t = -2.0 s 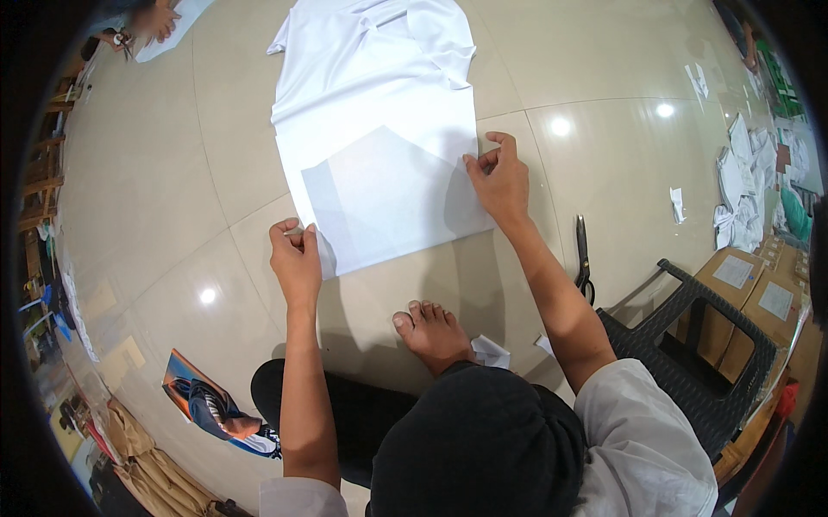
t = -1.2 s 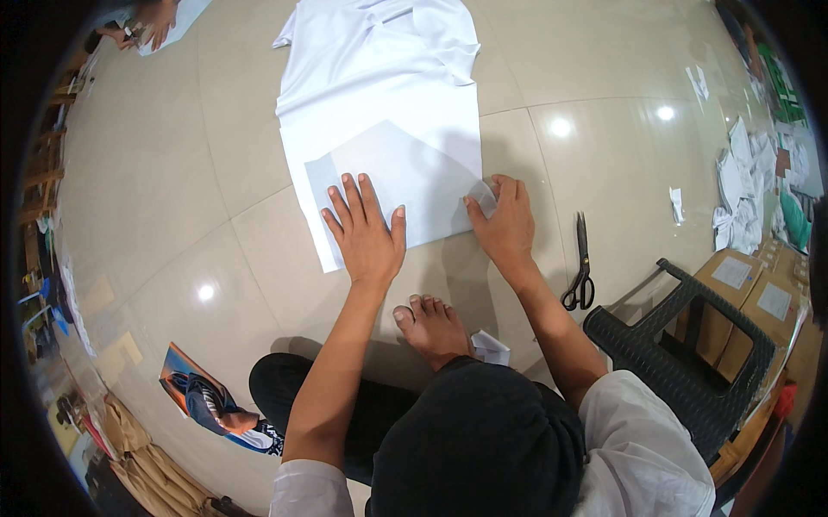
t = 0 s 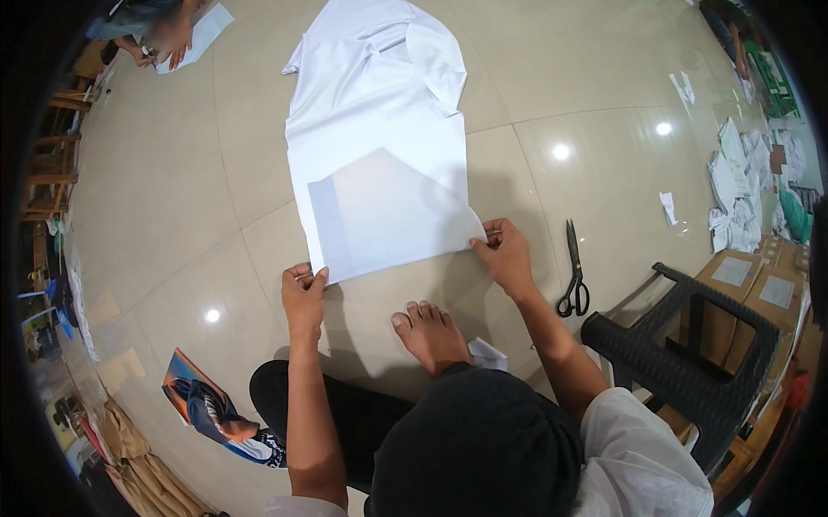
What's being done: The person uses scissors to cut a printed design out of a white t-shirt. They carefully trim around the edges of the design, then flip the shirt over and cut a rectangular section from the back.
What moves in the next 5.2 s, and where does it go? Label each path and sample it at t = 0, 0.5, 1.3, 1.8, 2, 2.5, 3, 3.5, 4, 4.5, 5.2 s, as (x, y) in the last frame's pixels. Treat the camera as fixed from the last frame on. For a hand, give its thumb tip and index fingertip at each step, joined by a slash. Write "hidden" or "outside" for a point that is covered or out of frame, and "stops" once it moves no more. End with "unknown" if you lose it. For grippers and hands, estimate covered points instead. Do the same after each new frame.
white t-shirt with gray design: (380, 145) (376, 157) (376, 154) (376, 153) (376, 154) (377, 154) (376, 151) (377, 151) (376, 149) (372, 156) (374, 165)
black scissors: (576, 271) (576, 271) (576, 271) (576, 271) (576, 271) (576, 271) (576, 271) (573, 271) (565, 278) (500, 300) (499, 294)
left hand: (323, 270)/(308, 270) (338, 280)/(311, 260) (393, 210)/(377, 179) (383, 236)/(354, 206) unknown
right hand: (474, 242)/(484, 232) (472, 262)/(488, 245) (442, 263)/(451, 231) (443, 262)/(452, 231) (442, 263)/(451, 231) (440, 264)/(455, 225) (493, 262)/(511, 232) (567, 302)/(581, 285) (557, 307)/(556, 305) (498, 334)/(505, 344) (494, 320)/(501, 331)

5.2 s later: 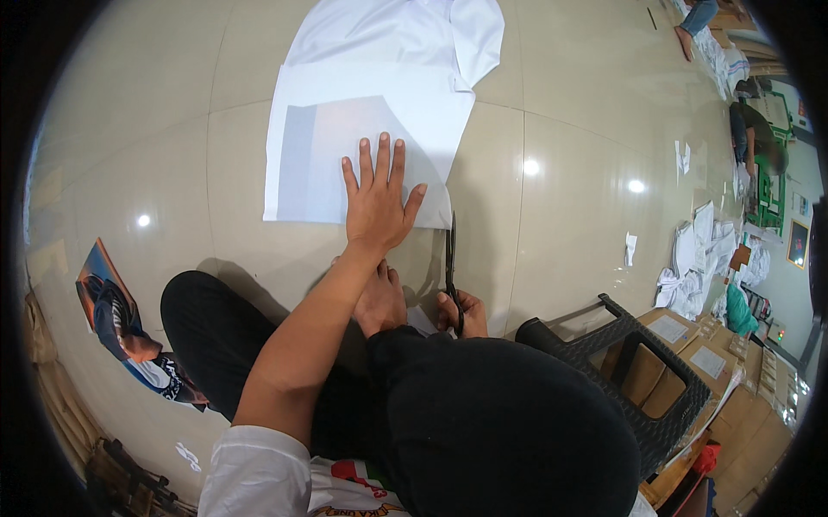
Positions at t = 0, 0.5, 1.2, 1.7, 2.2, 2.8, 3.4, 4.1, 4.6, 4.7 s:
black scissors: (450, 269) (451, 267) (450, 270) (451, 260) (451, 261) (454, 250) stops
right hand: (438, 293)/(440, 308) (437, 292)/(440, 306) (437, 297)/(440, 307) (438, 287)/(442, 299) (438, 290)/(444, 301) (442, 279)/(447, 290) (444, 282)/(449, 293) (447, 274)/(452, 285) stops

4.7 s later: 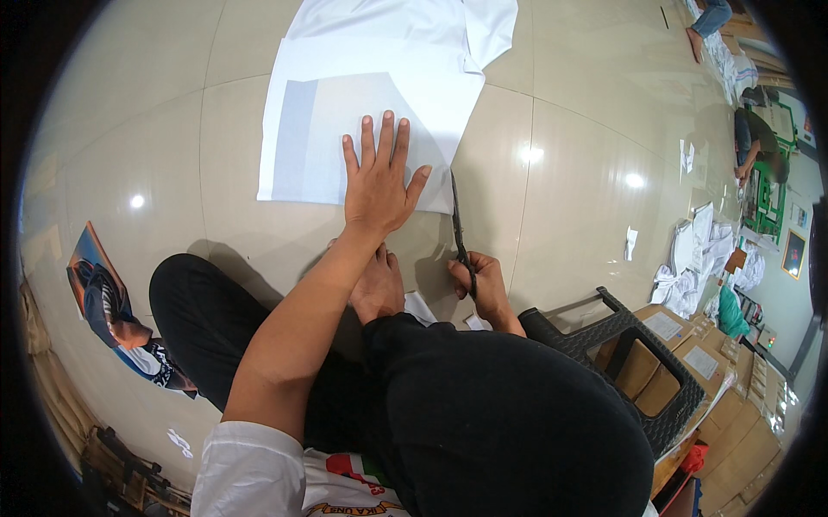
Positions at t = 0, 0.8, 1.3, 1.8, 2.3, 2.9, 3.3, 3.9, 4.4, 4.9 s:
black scissors: (458, 231) (460, 227) (462, 224) (461, 220) (462, 216) (462, 213) (462, 205) (462, 204) (461, 191) (461, 188)
right hand: (449, 263)/(455, 274) (450, 258)/(458, 269) (454, 255)/(461, 265) (454, 251)/(463, 261) (457, 247)/(465, 259) (457, 244)/(467, 255) (457, 235)/(465, 247) (459, 235)/(466, 244) (460, 224)/(470, 233) (461, 221)/(474, 231)

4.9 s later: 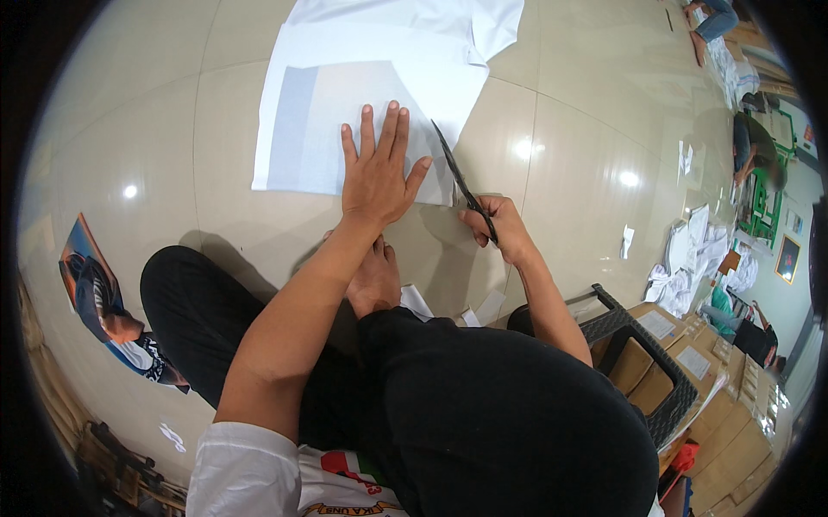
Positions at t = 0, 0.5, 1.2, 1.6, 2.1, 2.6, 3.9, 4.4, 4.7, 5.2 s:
black scissors: (461, 181) (460, 177) (458, 167) (457, 167) (453, 156) (452, 153) (442, 141) (436, 133) stops
right hand: (459, 214)/(473, 225) (460, 209)/(473, 219) (459, 200)/(469, 208) (460, 203)/(470, 211) (453, 192)/(466, 200) (454, 188)/(469, 197) (441, 176)/(455, 187) (436, 165)/(451, 178) stops

